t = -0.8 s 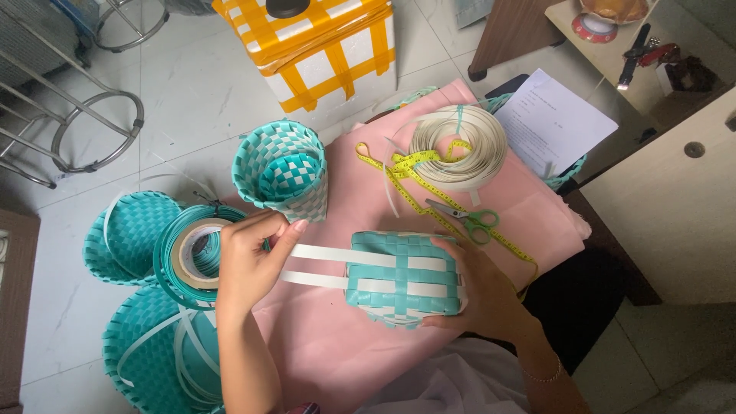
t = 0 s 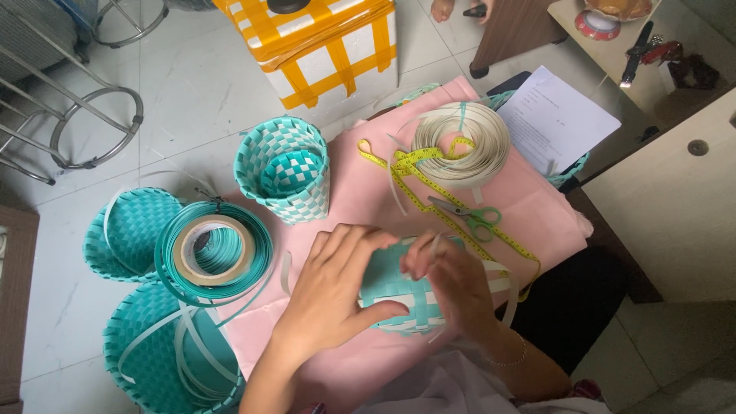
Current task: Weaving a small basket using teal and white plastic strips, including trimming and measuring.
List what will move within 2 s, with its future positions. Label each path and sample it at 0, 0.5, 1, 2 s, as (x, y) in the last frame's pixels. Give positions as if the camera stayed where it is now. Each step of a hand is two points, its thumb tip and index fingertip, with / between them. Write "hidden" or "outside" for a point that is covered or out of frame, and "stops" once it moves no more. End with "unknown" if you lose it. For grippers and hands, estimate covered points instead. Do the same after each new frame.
teal and white rectangular woven basket: (408, 285) (412, 271) (399, 201) (376, 179)
white plastic weaving strip: (438, 246) (488, 242) (446, 249) (412, 247)
left hand: (407, 311)/(396, 251) (396, 315)/(413, 221) (397, 261)/(389, 238) (370, 263)/(350, 194)
right hand: (424, 265)/(416, 278) (496, 246)/(474, 263) (510, 283)/(485, 286) (405, 308)/(408, 313)

